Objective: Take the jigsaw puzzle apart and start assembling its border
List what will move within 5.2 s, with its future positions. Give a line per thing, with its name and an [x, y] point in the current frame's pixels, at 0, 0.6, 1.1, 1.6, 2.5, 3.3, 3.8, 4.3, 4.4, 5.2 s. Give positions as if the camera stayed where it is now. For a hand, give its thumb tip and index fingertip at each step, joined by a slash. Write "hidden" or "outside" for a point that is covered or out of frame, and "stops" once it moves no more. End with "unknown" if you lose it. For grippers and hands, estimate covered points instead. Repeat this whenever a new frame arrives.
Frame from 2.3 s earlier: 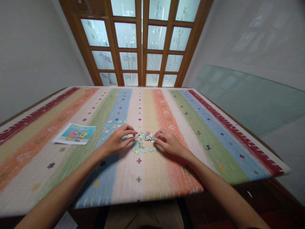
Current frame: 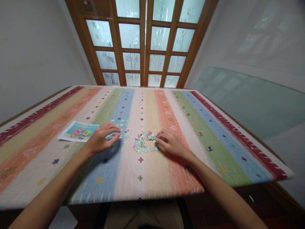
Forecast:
pale green jigsaw piece: hidden hidden [143, 132] [143, 134] [121, 128] [116, 131] [117, 132] [116, 132] [116, 131] [122, 142]
left hand: [119, 134]/[121, 135] [142, 133]/[145, 134] [142, 133]/[144, 133] [143, 134]/[143, 134] [121, 131]/[121, 128] [117, 134]/[116, 133] [117, 134]/[117, 136] [117, 135]/[115, 133] [116, 135]/[115, 134] [119, 143]/[121, 142]

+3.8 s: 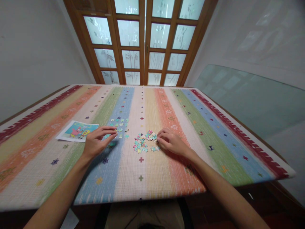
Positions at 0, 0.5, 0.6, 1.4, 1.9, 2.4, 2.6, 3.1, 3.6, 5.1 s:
pale green jigsaw piece: [117, 132] [116, 132] [116, 131] [122, 142] [121, 143] hidden hidden hidden [120, 144] [120, 144]
light blue jigsaw piece: hidden hidden hidden hidden hidden hidden hidden [143, 136] [140, 131] [125, 131]
left hand: [117, 134]/[116, 135] [117, 135]/[115, 133] [116, 135]/[115, 134] [119, 143]/[121, 141] [119, 145]/[122, 142] [127, 138]/[129, 137] [137, 137]/[141, 134] [143, 137]/[144, 138] [139, 131]/[137, 132] [125, 135]/[125, 127]

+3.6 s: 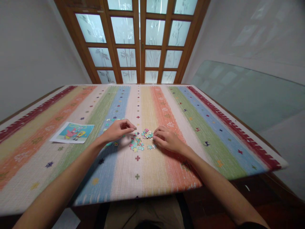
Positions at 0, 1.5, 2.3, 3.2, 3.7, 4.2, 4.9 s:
light blue jigsaw piece: [135, 130] [120, 131] [122, 142] hidden hidden hidden [122, 143]
multicolored jigsaw piece: hidden hidden hidden hidden hidden [143, 135] [137, 124]
left hand: [134, 130]/[132, 131] [120, 134]/[120, 126] [123, 144]/[126, 133] [131, 147]/[134, 135] [140, 141]/[144, 137] [144, 138]/[145, 138] [137, 126]/[137, 125]
right hand: [154, 137]/[154, 142] [155, 137]/[155, 141] [155, 137]/[155, 141] [152, 140]/[149, 138] [152, 140]/[150, 140] [153, 141]/[152, 142] [153, 139]/[153, 140]

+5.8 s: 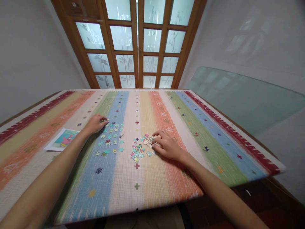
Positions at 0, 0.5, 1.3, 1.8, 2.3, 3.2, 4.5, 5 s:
multicolored jigsaw piece: [108, 121] [108, 121] [101, 126] stops
turquoise jigsaw piece: hidden hidden hidden hidden hidden [147, 139] [102, 128] [96, 130]
left hand: [108, 122]/[107, 122] [108, 122]/[107, 123] [102, 129]/[101, 129] [101, 128]/[100, 128] [128, 131]/[128, 131] [146, 145]/[146, 145] [102, 128]/[102, 128] [96, 133]/[92, 131]

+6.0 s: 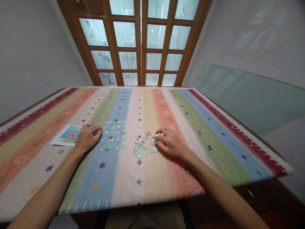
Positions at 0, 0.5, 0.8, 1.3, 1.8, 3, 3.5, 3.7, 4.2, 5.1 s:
teal jigsaw piece: hidden hidden hidden [144, 137] [146, 136] [145, 136] [134, 131] [127, 128] [118, 131] [121, 132]
left hand: [102, 131]/[102, 132] [113, 126]/[114, 124] [141, 136]/[142, 132] [144, 139]/[143, 142] [144, 138]/[147, 138] [145, 137]/[145, 137] [133, 131]/[131, 133] [126, 131]/[127, 129] [119, 133]/[115, 132] [120, 135]/[117, 132]
right hand: [157, 142]/[156, 145] [158, 141]/[156, 143] [158, 141]/[156, 143] [158, 141]/[156, 144] [157, 141]/[156, 144] [157, 142]/[156, 144] [156, 144]/[154, 146] [150, 149]/[147, 149] [148, 149]/[147, 151] [152, 143]/[150, 146]

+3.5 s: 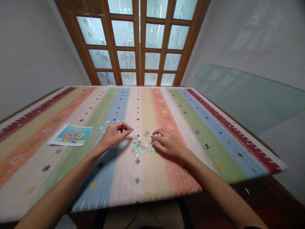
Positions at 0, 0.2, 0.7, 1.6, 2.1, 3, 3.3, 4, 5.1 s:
teal jigsaw piece: [132, 130] [125, 127] [116, 130] [119, 132] [117, 132] [98, 130] [98, 133] hidden [98, 134]
left hand: [131, 131]/[130, 132] [125, 130]/[125, 128] [117, 132]/[113, 131] [118, 135]/[115, 131] [118, 135]/[115, 129] [97, 133]/[95, 129] [99, 133]/[98, 130] [105, 129]/[107, 128] [143, 137]/[143, 138]
right hand: [154, 143]/[152, 145] [149, 148]/[145, 148] [146, 148]/[145, 150] [150, 142]/[148, 145] [158, 136]/[154, 137] [157, 139]/[153, 141] [157, 139]/[153, 142] [158, 137]/[153, 137] [157, 139]/[154, 142]

